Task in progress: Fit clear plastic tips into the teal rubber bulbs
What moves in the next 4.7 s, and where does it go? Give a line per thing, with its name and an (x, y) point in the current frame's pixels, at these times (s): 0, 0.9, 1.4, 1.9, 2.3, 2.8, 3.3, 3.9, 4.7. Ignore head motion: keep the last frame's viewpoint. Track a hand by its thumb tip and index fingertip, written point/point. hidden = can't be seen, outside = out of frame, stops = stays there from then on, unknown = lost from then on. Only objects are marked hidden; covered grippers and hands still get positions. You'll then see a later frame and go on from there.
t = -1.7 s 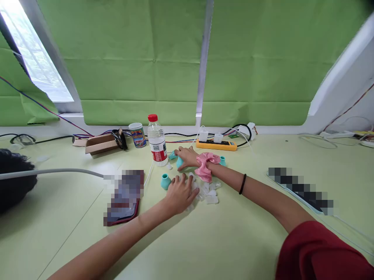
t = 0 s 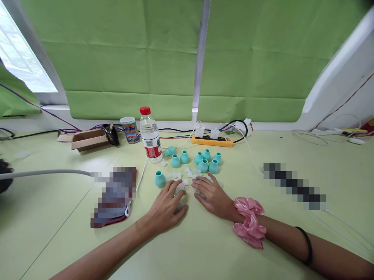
clear plastic connector tube: hidden (194, 213) (195, 195) (194, 194) (192, 195) (195, 193) (194, 203) (191, 199) (189, 198)
left hand: (185, 205)/(187, 195) (181, 192)/(184, 191) (188, 197)/(190, 197) (187, 197)/(188, 194) (186, 197)/(190, 192) (190, 202)/(196, 191) (191, 203)/(200, 206) (190, 198)/(199, 203) (192, 200)/(198, 200)
right hand: (197, 194)/(191, 188) (198, 219)/(188, 210) (196, 204)/(195, 192) (194, 204)/(195, 191) (192, 204)/(193, 190) (195, 201)/(196, 189) (194, 211)/(194, 196) (195, 214)/(196, 190) (205, 168)/(207, 162)

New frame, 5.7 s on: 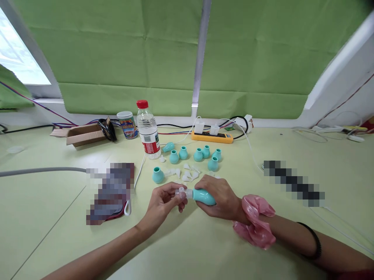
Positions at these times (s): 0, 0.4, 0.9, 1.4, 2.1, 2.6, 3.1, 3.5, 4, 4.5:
teal rubber bulb: (204, 198) (203, 198) (204, 198) (205, 208) (214, 225) (211, 207) (219, 181) (217, 184) stops
clear plastic connector tube: (185, 194) (185, 195) (186, 198) (192, 219) (208, 247) (202, 214) (204, 176) (201, 178) (200, 182) (206, 182)
clear plastic tip: hidden hidden hidden hidden hidden hidden (191, 176) (189, 174) (191, 179) (198, 178)
left hand: (187, 193)/(188, 193) (187, 194)/(188, 195) (190, 200)/(189, 199) (192, 226)/(198, 215) (182, 188)/(189, 179) (179, 181)/(184, 182) (192, 176)/(192, 171) (192, 175)/(192, 173) (192, 177)/(197, 179) (193, 181)/(196, 164)
right hand: (200, 196)/(195, 192) (201, 193)/(194, 193) (194, 206)/(193, 201) (199, 232)/(195, 217) (219, 258)/(203, 245) (207, 227)/(202, 220) (204, 181)/(203, 176) (205, 186)/(202, 180) (201, 191)/(205, 192) (202, 189)/(202, 187)

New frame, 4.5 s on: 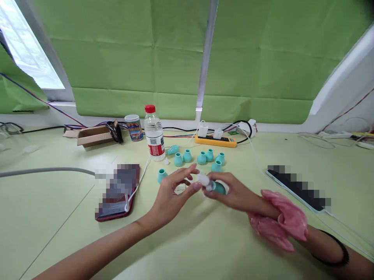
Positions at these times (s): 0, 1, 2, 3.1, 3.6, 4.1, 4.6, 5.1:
teal rubber bulb: (218, 187) (232, 164) stops
clear plastic tip: (203, 180) hidden (238, 152) stops
clear plastic connector tube: hidden hidden hidden (203, 184) (203, 191) (191, 192) stops
left hand: (198, 183)/(200, 167) (189, 199)/(200, 185) (188, 200)/(194, 183) (181, 192)/(184, 187) (180, 194)/(179, 194) (182, 192)/(183, 190) (184, 194)/(186, 191) (183, 207)/(195, 198)
right hand: (206, 191)/(206, 189) (233, 151)/(239, 137) (196, 191)/(191, 181) (200, 184)/(197, 180) (199, 194)/(199, 190) (194, 198)/(195, 192) (195, 192)/(190, 186) (194, 192)/(193, 188)

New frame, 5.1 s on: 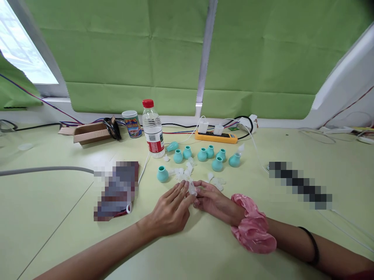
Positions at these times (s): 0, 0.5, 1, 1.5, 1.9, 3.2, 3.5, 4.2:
clear plastic connector tube: (192, 189) (192, 191) (192, 195) (192, 194) (189, 195) (194, 193) (194, 193) (190, 197)
left hand: (184, 205)/(196, 196) (182, 187)/(181, 189) (191, 191)/(191, 189) (190, 192)/(191, 186) (189, 190)/(191, 187) (188, 195)/(190, 197) (187, 192)/(191, 193) (185, 192)/(183, 196)
right hand: (196, 189)/(195, 185) (195, 194)/(196, 185) (194, 203)/(201, 194) (192, 201)/(190, 189) (191, 203)/(190, 191) (192, 197)/(192, 189) (193, 197)/(192, 189) (192, 203)/(192, 194)

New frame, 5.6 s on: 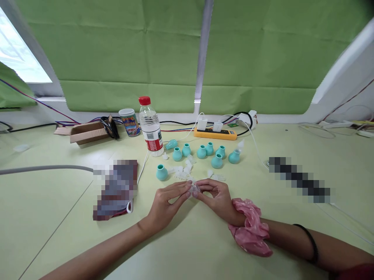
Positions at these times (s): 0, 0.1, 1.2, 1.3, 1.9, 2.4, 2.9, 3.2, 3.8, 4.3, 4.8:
teal rubber bulb: (162, 173) (162, 173) (162, 173) (162, 173) (162, 173) (167, 179) (173, 193) (173, 197) (175, 201) (163, 185) (163, 186)
clear plastic connector tube: (195, 189) (195, 189) (190, 194) (189, 195) (198, 187) (196, 180) (192, 191) (190, 199) (191, 196) (178, 179) (178, 180)
clear plastic tip: hidden hidden hidden hidden hidden hidden hidden hidden hidden (187, 169) (188, 178)
left hand: (189, 194)/(196, 187) (190, 193)/(197, 184) (194, 201)/(198, 191) (195, 202)/(199, 192) (171, 176)/(159, 154) (176, 182)/(172, 169) (189, 204)/(188, 186) (189, 207)/(186, 197) (190, 205)/(189, 195) (177, 184)/(174, 178) (178, 185)/(177, 181)
right hand: (194, 195)/(195, 187) (194, 194)/(195, 187) (194, 202)/(192, 193) (194, 202)/(191, 192) (199, 193)/(199, 186) (201, 185)/(198, 175) (196, 197)/(191, 188) (196, 204)/(188, 198) (191, 201)/(184, 198) (187, 174)/(184, 167) (191, 181)/(184, 176)

